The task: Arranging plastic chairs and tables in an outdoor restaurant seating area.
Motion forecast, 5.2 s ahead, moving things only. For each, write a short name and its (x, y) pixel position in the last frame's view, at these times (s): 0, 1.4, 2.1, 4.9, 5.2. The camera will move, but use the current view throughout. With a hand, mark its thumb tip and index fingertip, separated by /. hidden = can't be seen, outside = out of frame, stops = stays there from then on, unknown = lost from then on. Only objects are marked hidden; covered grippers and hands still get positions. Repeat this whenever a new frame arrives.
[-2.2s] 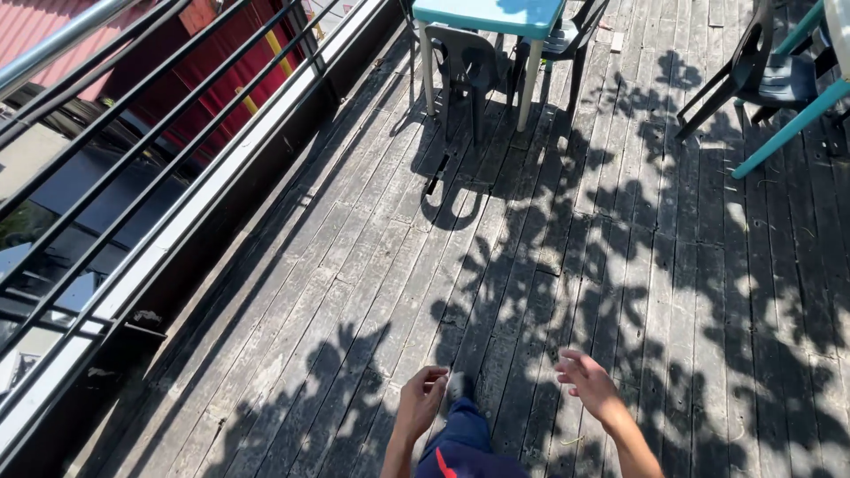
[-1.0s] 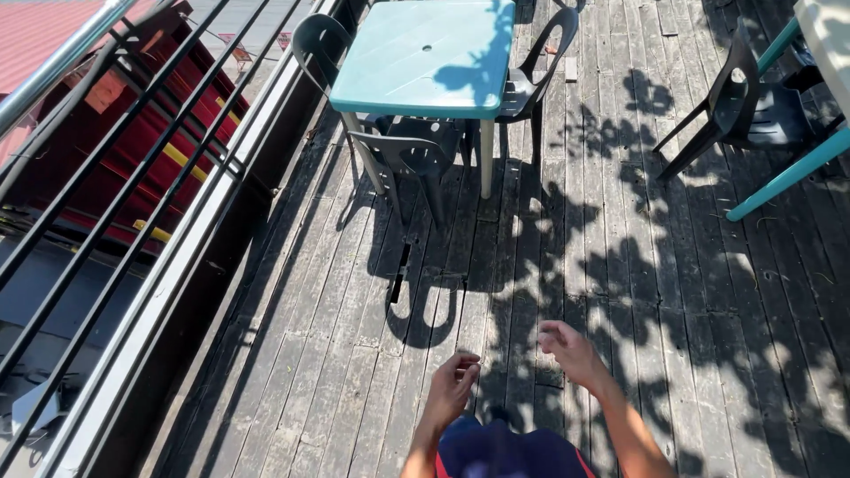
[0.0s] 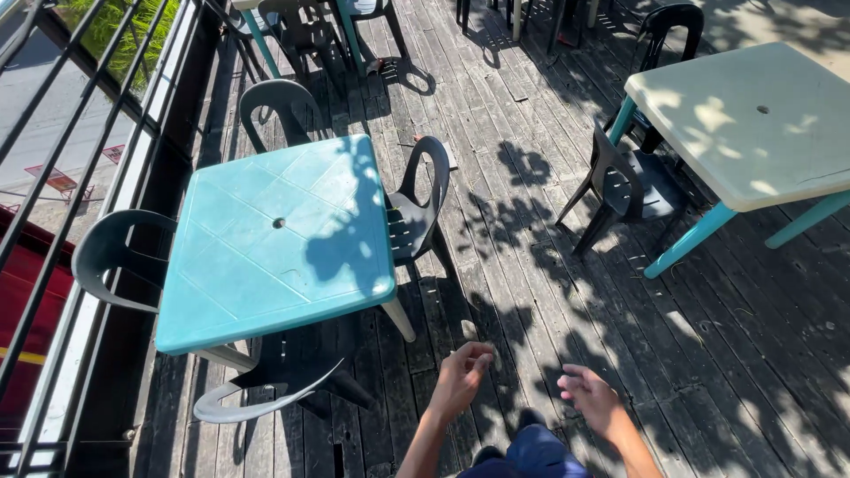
black plastic chair: (634, 187) (634, 187) (634, 187) (650, 360) (640, 385)
left hand: (488, 360)/(492, 356) (635, 255)/(635, 254) (650, 204)/(651, 207) (665, 275)/(665, 276) (670, 301)/(670, 306)
right hand: (568, 383)/(564, 371) (706, 281)/(701, 277) (704, 250)/(712, 256) (585, 320)/(577, 315) (582, 321)/(571, 323)

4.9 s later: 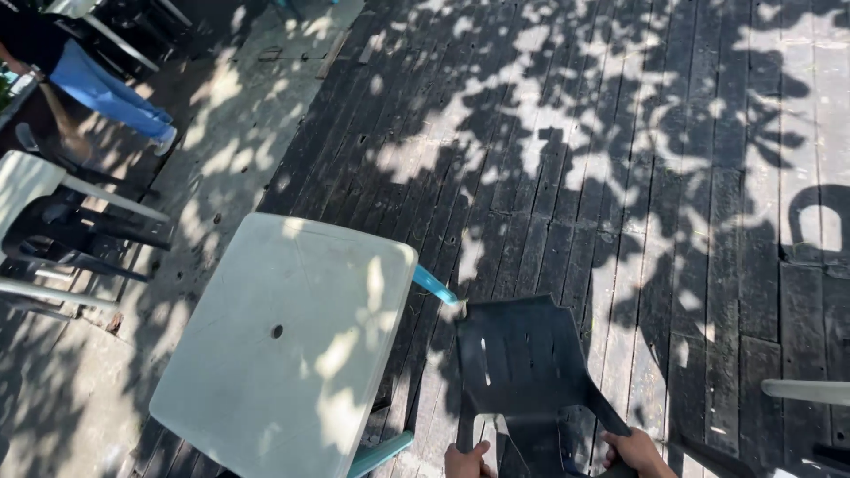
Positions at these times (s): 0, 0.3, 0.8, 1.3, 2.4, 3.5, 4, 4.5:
black plastic chair: (526, 372) (573, 352) (637, 336) (616, 248) (618, 105) (576, 17) outside outside
left hand: (489, 449)/(482, 450) (515, 415)/(501, 412) (559, 388)/(528, 381) (561, 310)/(537, 310) (566, 165)/(558, 172) unknown
right hand: (603, 439)/(610, 449) (638, 436)/(646, 440) (694, 415)/(703, 417) (682, 315)/(710, 321) (669, 155)/(678, 160) (612, 66)/(632, 65) outside outside

